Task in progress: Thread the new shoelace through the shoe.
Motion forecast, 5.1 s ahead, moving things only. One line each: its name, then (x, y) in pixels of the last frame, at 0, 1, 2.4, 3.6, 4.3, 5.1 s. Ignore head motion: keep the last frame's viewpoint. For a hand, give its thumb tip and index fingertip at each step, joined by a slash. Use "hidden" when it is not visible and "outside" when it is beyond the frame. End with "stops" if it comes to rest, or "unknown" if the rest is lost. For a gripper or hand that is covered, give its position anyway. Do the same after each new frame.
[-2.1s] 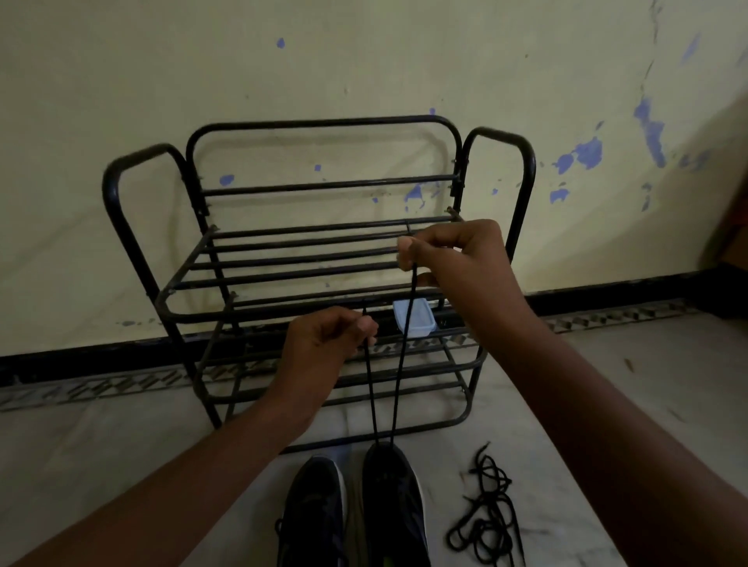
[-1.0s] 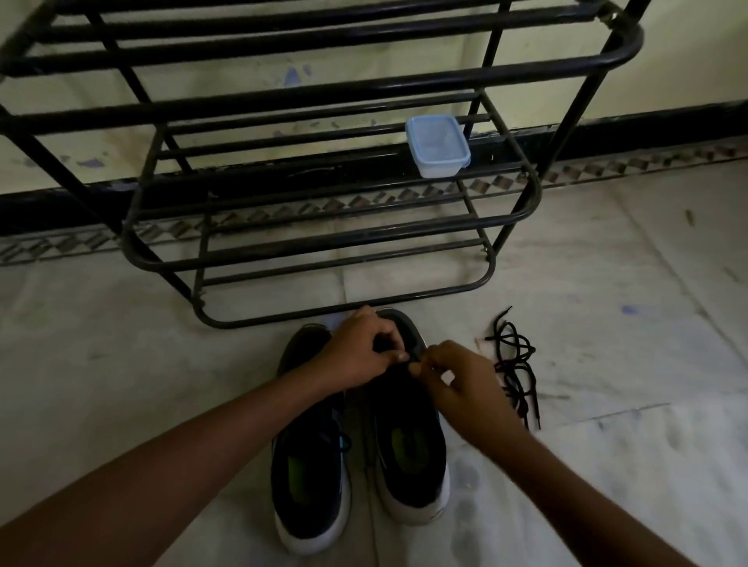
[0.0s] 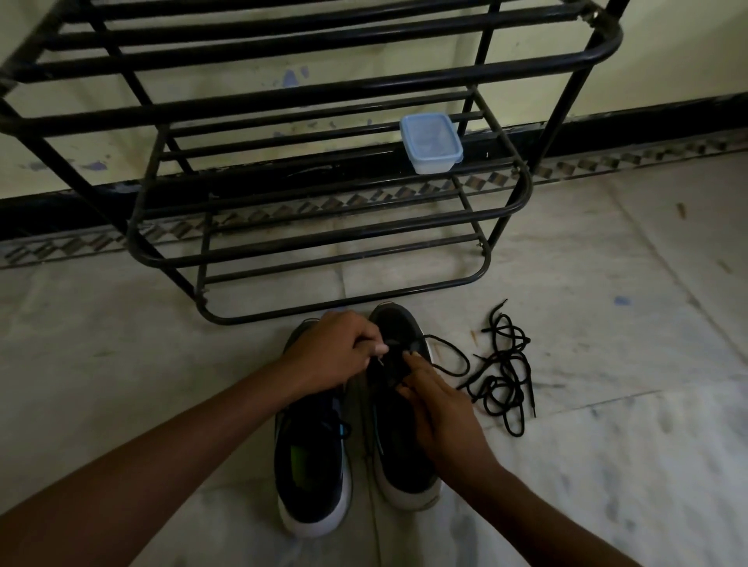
black shoelace: (415, 348) (407, 347) (404, 354) (390, 270) (412, 185) (428, 179)
left hand: (387, 344)/(382, 359) (371, 320)/(380, 322) (384, 361)/(388, 362) (315, 68)/(328, 49) outside outside
right hand: (407, 392)/(395, 369) (406, 390)/(397, 371) (406, 390)/(393, 363) (443, 32)/(431, 21) outside outside

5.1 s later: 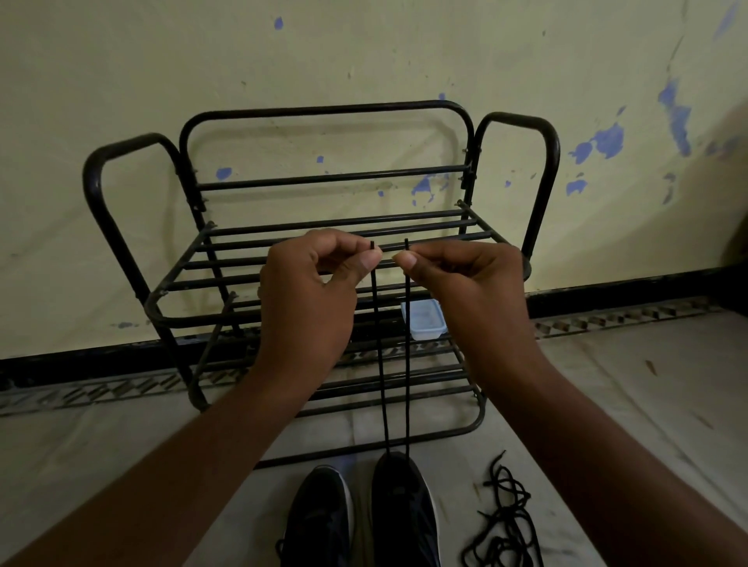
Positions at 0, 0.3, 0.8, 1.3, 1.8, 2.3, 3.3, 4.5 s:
black shoelace: (407, 368) (411, 372) (404, 495) (398, 504) (410, 496) (391, 454) (392, 517) (392, 512)
black sneaker with white sole: (404, 521) (404, 521) (404, 521) (404, 521) (404, 521) (404, 521) (404, 521) (392, 531)
left hand: (374, 247)/(373, 244) (366, 252)/(368, 254) (381, 454)/(380, 438) (372, 507)/(379, 499) outside (364, 446)/(369, 439) (373, 500)/(378, 494) (385, 504)/(389, 504)
right hand: (403, 253)/(402, 249) (412, 257)/(407, 258) (418, 438)/(417, 426) (421, 495)/(421, 491) (412, 462)/(413, 464) (424, 422)/(410, 418) (427, 505)/(418, 503) (404, 516)/(396, 504)

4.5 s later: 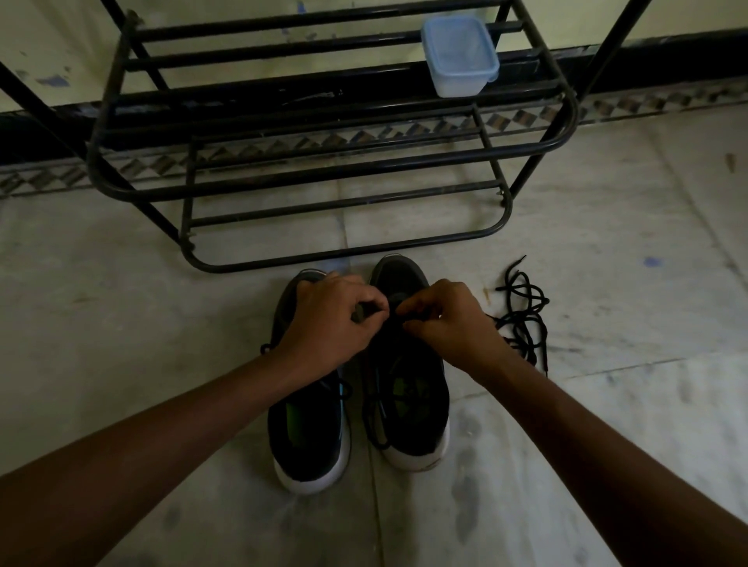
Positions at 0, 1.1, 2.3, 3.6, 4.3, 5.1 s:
black shoelace: (394, 318) (412, 311) (435, 303) (417, 330) (438, 258) (440, 301)
left hand: (385, 311)/(390, 311) (388, 332)/(401, 287) (386, 334)/(400, 291) (360, 421)/(387, 400) (414, 263)/(423, 264) (410, 337)/(419, 289)
right hand: (407, 322)/(398, 310) (441, 299)/(433, 295) (468, 290)/(478, 292) (452, 259)/(450, 283) (465, 267)/(463, 280) (465, 292)/(450, 296)

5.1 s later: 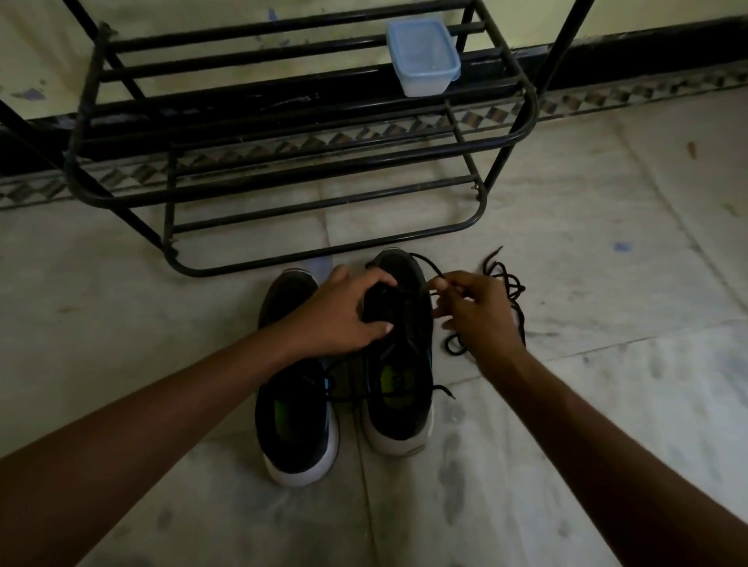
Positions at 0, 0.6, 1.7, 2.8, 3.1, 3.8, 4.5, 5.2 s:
black shoelace: (418, 292) (413, 293) (395, 309) (372, 314) (371, 305) (367, 256) (366, 313) (362, 373)
black sneaker with white sole: (397, 353) (398, 356) (398, 358) (387, 360) stops
left hand: (391, 328)/(397, 282) (387, 312)/(393, 300) (388, 315)/(388, 307) (351, 274)/(353, 280) (352, 283)/(350, 288) (360, 273)/(361, 268) (333, 270)/(335, 277) (342, 390)/(321, 426)
right hand: (442, 282)/(428, 287) (417, 304)/(413, 301) (399, 312)/(410, 302) (407, 345)/(398, 318) (400, 305)/(408, 282) (385, 281)/(385, 242) (410, 362)/(401, 318) (409, 357)/(406, 318)

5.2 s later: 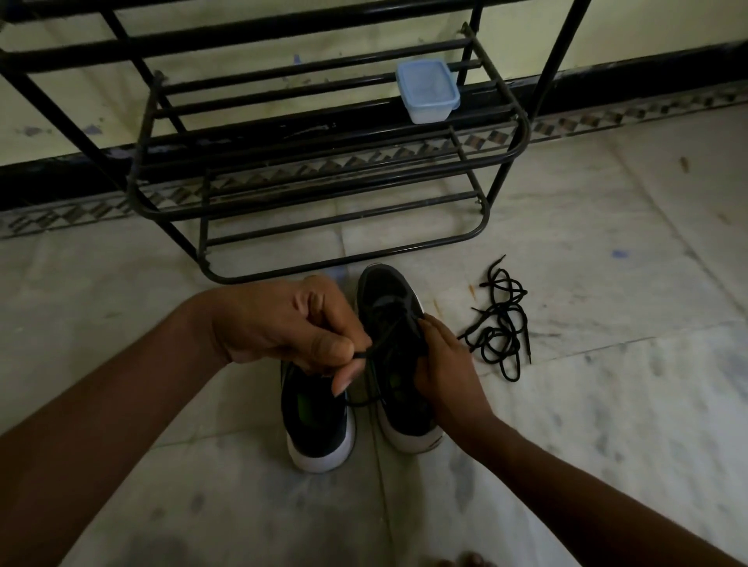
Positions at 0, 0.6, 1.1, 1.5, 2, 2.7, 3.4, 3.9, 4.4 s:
black shoelace: (380, 341) (392, 348) (386, 359) (362, 325) (360, 276) (411, 291) (405, 317) (404, 319) (385, 331)
left hand: (364, 352)/(347, 386) (401, 409)/(413, 419) (364, 367)/(367, 346) (350, 272)/(354, 273) (326, 236)/(327, 231) (401, 316)/(400, 309) (396, 329)/(399, 318) (395, 321)/(395, 321) (363, 291)/(351, 293)
right hand: (420, 353)/(416, 318) (404, 355)/(384, 335) (435, 360)/(410, 349) (413, 332)/(400, 318) (413, 297)/(402, 294) (427, 312)/(427, 308) (411, 320)/(416, 313) (409, 342)/(413, 312) (423, 355)/(413, 327)

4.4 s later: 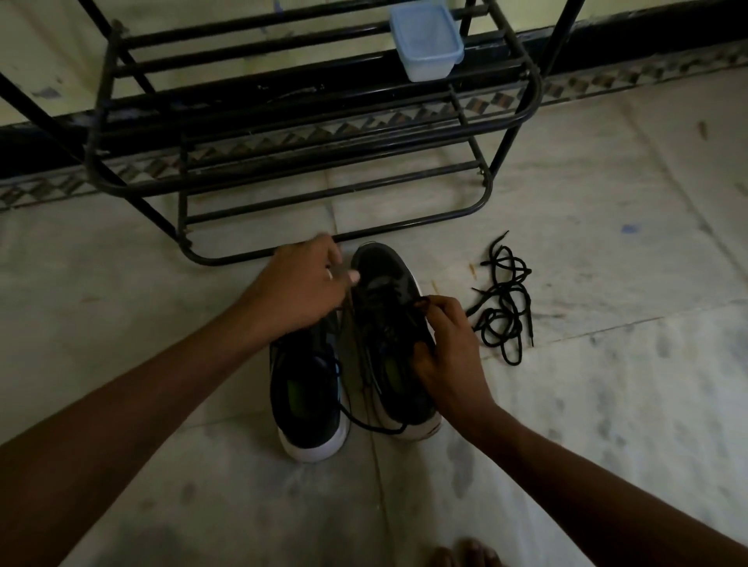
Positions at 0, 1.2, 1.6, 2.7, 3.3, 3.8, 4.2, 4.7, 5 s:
black shoelace: (380, 316) (424, 328) (422, 329) (363, 227) (375, 289) (372, 301) (373, 302) (375, 304) (394, 299)
left hand: (356, 273)/(343, 275) (368, 338)/(403, 318) (360, 340)/(370, 341) (276, 262)/(284, 260) (368, 285)/(371, 285) (362, 300)/(369, 306) (374, 306)/(373, 302) (386, 335)/(380, 297) (388, 335)/(378, 303)
right hand: (421, 340)/(410, 310) (469, 345)/(439, 348) (465, 362)/(442, 363) (408, 256)/(401, 231) (393, 332)/(388, 303) (388, 330)/(381, 305) (388, 326)/(381, 306) (396, 311)/(390, 309) (423, 276)/(417, 275)

